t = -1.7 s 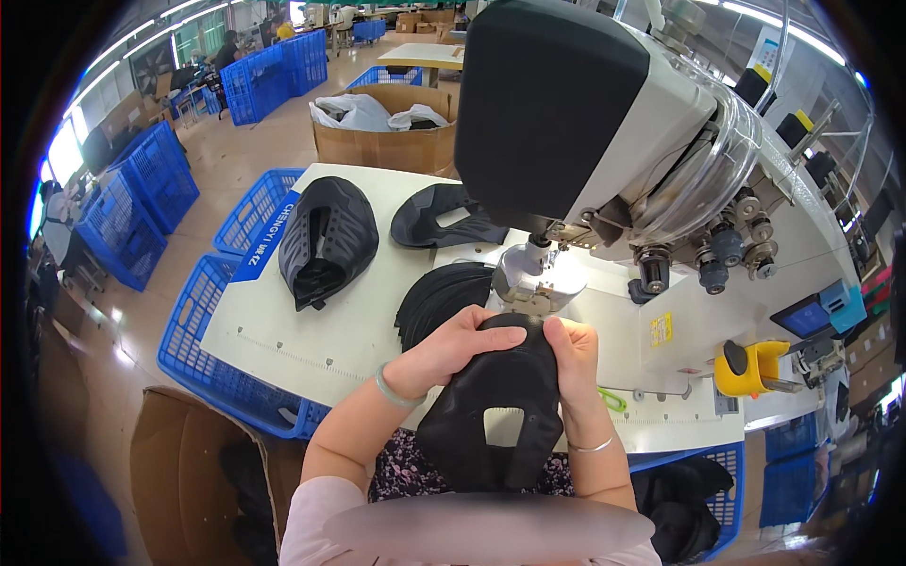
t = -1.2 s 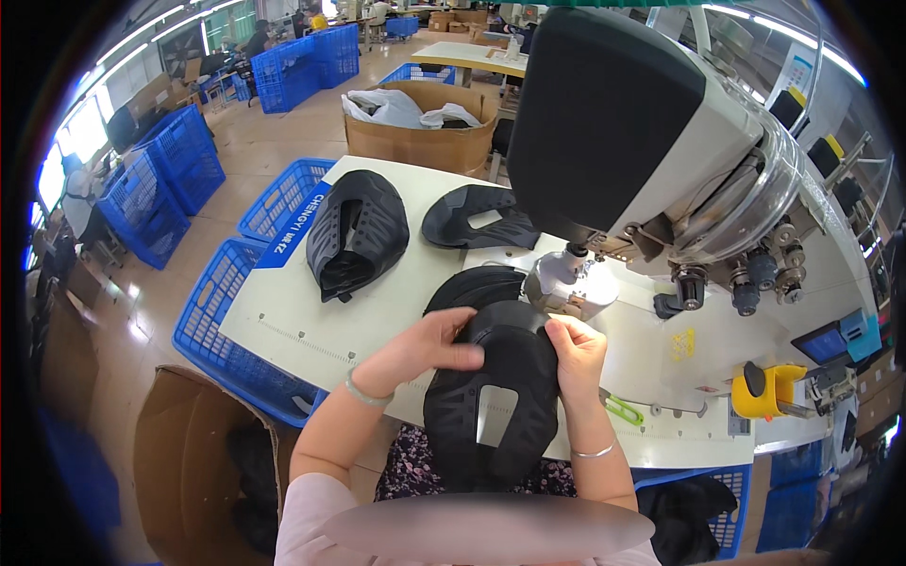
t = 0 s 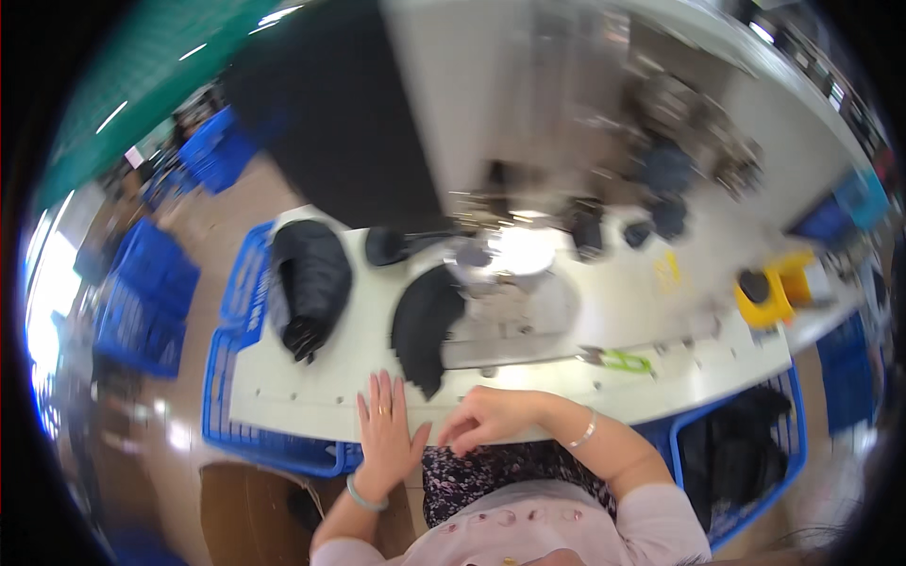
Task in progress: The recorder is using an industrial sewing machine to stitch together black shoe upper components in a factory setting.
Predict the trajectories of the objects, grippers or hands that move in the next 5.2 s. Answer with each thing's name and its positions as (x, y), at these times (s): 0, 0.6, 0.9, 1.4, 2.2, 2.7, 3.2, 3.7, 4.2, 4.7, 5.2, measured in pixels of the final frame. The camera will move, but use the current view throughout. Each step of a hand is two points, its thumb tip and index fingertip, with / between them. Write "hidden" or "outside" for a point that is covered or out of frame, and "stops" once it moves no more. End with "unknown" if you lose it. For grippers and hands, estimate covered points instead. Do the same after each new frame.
bunch of black shoe uppers: (733, 456) (733, 456) (733, 456) (749, 457) (713, 434) (703, 439) (701, 445) (707, 441) (735, 451) (709, 473) (738, 463)
left hand: (429, 430)/(395, 380) (562, 459)/(593, 438) (571, 426)/(607, 399) (565, 424)/(596, 398) (667, 467)/(670, 441) (652, 468)/(660, 447) (654, 467)/(662, 436) (649, 481)/(661, 462) (649, 503)/(679, 482) (617, 501)/(649, 486) (640, 503)/(661, 490)
right hand: (455, 454)/(440, 449) (711, 453)/(710, 449) (737, 468)/(749, 459) (749, 490)/(749, 489) (697, 488)/(712, 488) (683, 505)/(705, 498) (677, 514)/(697, 506) (724, 509)/(734, 504) (736, 471)/(731, 461) (675, 516)/(690, 487) (697, 506)/(712, 480)

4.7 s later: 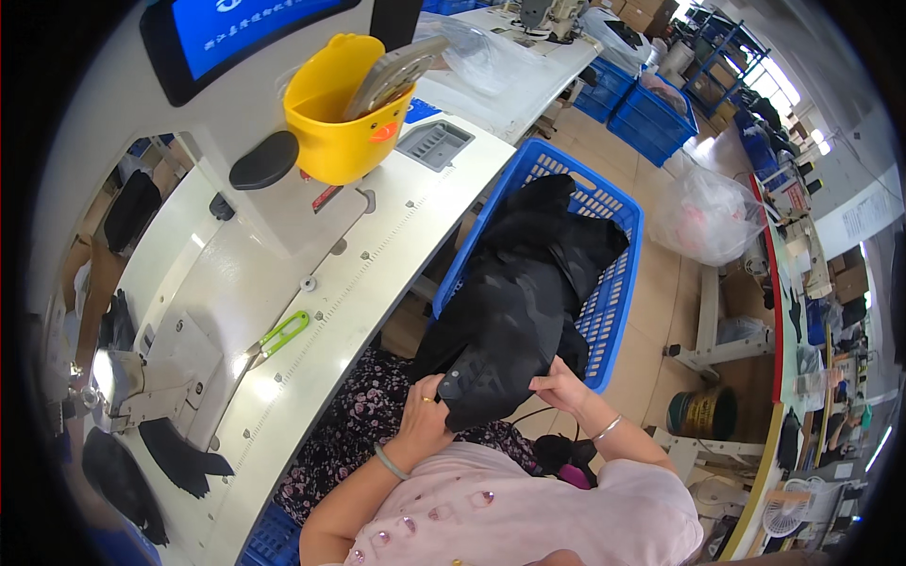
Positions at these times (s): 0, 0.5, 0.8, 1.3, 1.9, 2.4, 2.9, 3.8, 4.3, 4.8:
bunch of black shoe uppers: (498, 337) (514, 309) (522, 270) (452, 155) (428, 151) (300, 261) stops
black patterned shoe upper: hidden hidden hidden (465, 166) (491, 192) (444, 255) (304, 397) (165, 430) (158, 422) (153, 413)
curved black toe cap strip: (181, 457) (181, 457) (181, 457) (181, 457) (181, 457) (181, 457) (181, 457) (181, 457) (156, 479) (143, 444)
left hand: (452, 421)/(460, 388) (467, 411)/(469, 387) (472, 386)/(488, 363) (419, 254)/(428, 208) (429, 297)/(426, 242) (359, 352)/(335, 300) (281, 418)/(251, 379) (186, 431)/(146, 409) (152, 460)/(116, 422) (145, 448)/(117, 415)
right hand: (524, 385)/(516, 343) (528, 369)/(524, 328) (547, 332)/(543, 279) (513, 173)/(506, 159) (545, 196)/(530, 188) (505, 198)/(474, 170) (313, 311)/(296, 289) (179, 383)/(146, 403) (176, 377)/(145, 397) (175, 375)/(144, 397)

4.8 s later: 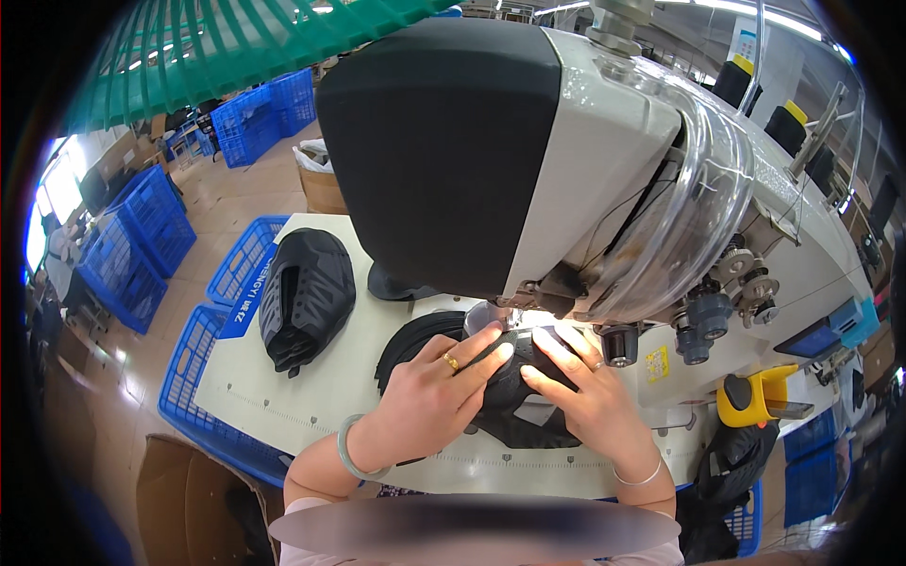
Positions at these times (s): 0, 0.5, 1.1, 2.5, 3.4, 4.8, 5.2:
black patterned shoe upper: (527, 389) (529, 388) (534, 381) (535, 374) (536, 372) (547, 362) (548, 360)
curved black toe cap strip: (474, 379) (492, 375) (493, 374) (458, 396) (467, 394) (499, 399) (515, 403)
left hand: (476, 385)/(506, 350) (478, 380)/(507, 346) (480, 382)/(510, 347) (476, 369)/(503, 339) (457, 385)/(503, 346) (497, 394)/(504, 341) (503, 409)/(506, 346)
right hand: (560, 392)/(530, 371) (563, 389)/(531, 366) (569, 377)/(534, 360) (578, 361)/(542, 344) (556, 357)/(536, 338) (533, 356)/(539, 330) (542, 356)/(547, 318)

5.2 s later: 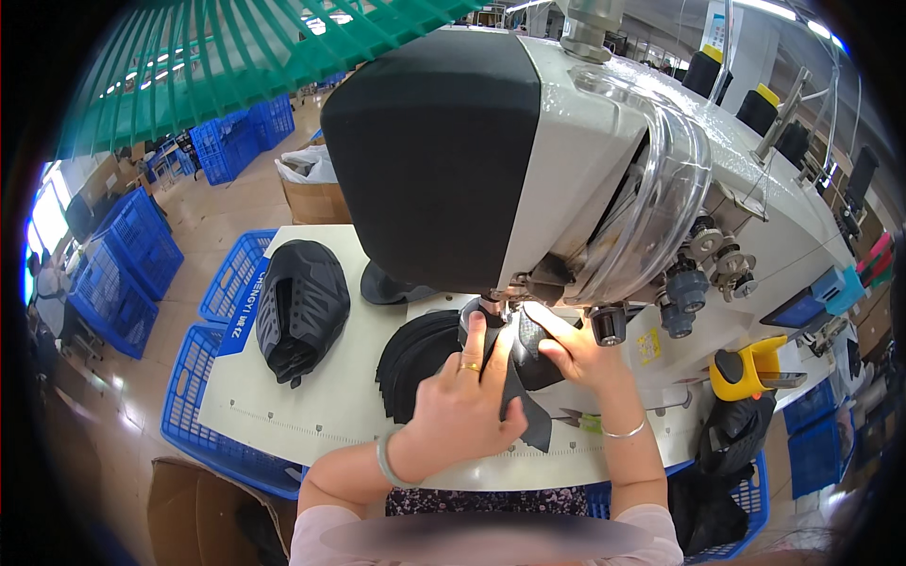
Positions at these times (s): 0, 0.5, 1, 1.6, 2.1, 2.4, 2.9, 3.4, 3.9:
black patterned shoe upper: (542, 350) (541, 336) (539, 324) (538, 323) (539, 341) (541, 324) (541, 322) (536, 340) (539, 322)
curved black toe cap strip: (514, 393) (526, 364) (524, 390) (531, 382) (523, 318) (543, 369) (538, 366) (509, 318) (533, 364)
left hand: (503, 400)/(501, 339) (469, 363)/(491, 332) (469, 382)/(496, 345) (479, 371)/(503, 337) (486, 342)/(492, 323) (482, 364)/(504, 341) (479, 364)/(504, 332) (489, 337)/(490, 325) (481, 367)/(503, 338)
right hand: (536, 346)/(538, 309) (536, 369)/(522, 356) (530, 385)/(521, 363) (533, 373)/(521, 357) (537, 370)/(518, 349) (530, 377)/(523, 338) (527, 368)/(525, 340) (542, 365)/(522, 347) (525, 373)/(521, 343)

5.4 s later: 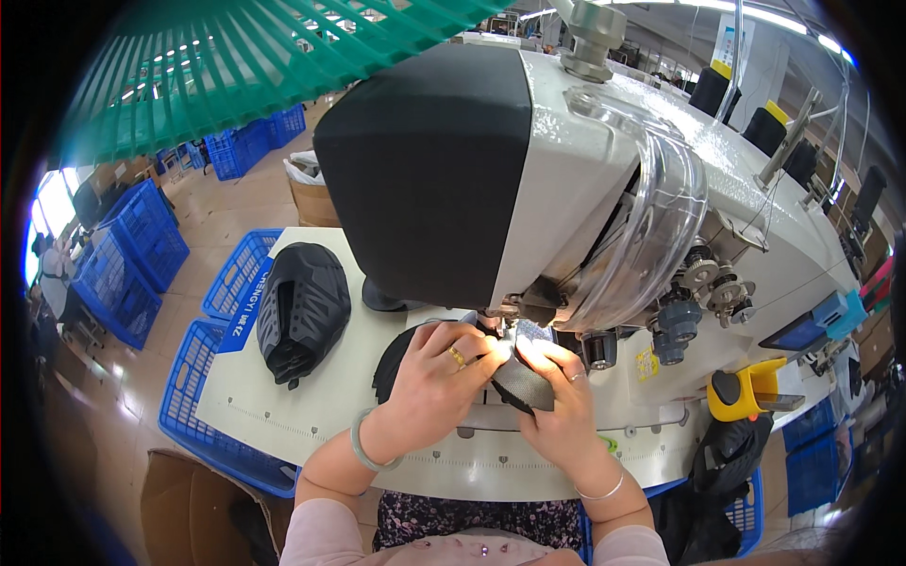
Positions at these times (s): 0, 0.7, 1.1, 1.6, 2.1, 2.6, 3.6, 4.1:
curved black toe cap strip: (522, 382) (519, 368) (511, 377) (519, 381) (496, 346) (519, 383) (513, 361) (510, 377)
left hand: (480, 379)/(500, 356) (484, 371)/(493, 347) (487, 364)/(498, 347) (480, 380)/(503, 360) (478, 363)/(487, 344) (477, 382)/(497, 361) (480, 370)/(494, 344) (474, 372)/(494, 354)
right hand: (525, 398)/(512, 370) (505, 382)/(507, 357) (501, 385)/(500, 367) (524, 397)/(508, 376) (522, 392)/(512, 368) (517, 398)/(507, 377) (517, 389)/(509, 361) (507, 395)/(510, 368)

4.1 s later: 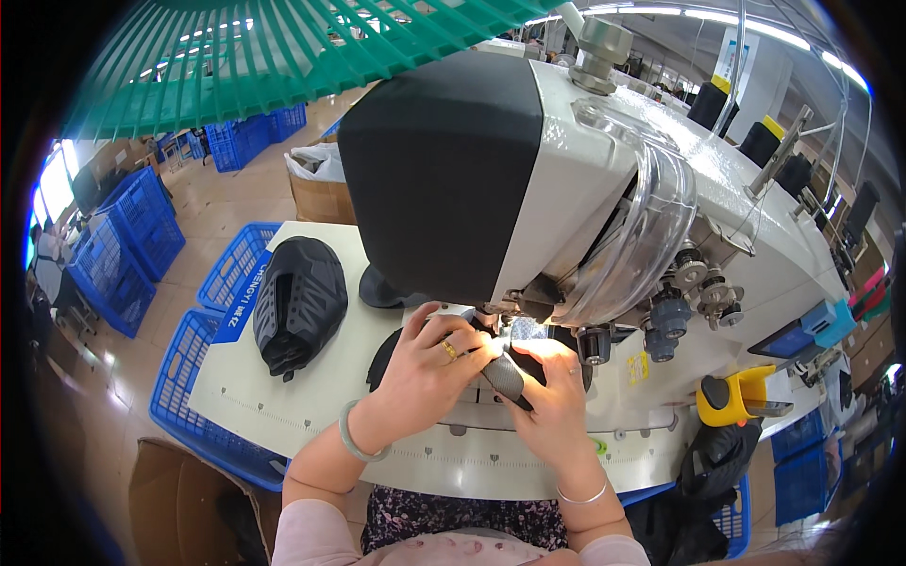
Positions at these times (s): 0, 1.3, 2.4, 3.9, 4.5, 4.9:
black patterned shoe upper: (544, 340) (550, 341) (562, 349) (570, 353) (569, 359) (573, 361)
curved black toe cap strip: (504, 375) (508, 368) (505, 360) (491, 334) (499, 356) (498, 349)
left hand: (470, 369)/(490, 352) (492, 352)/(496, 335) (477, 356)/(486, 344) (479, 345)/(480, 335) (474, 378)/(494, 349) (465, 373)/(491, 346)

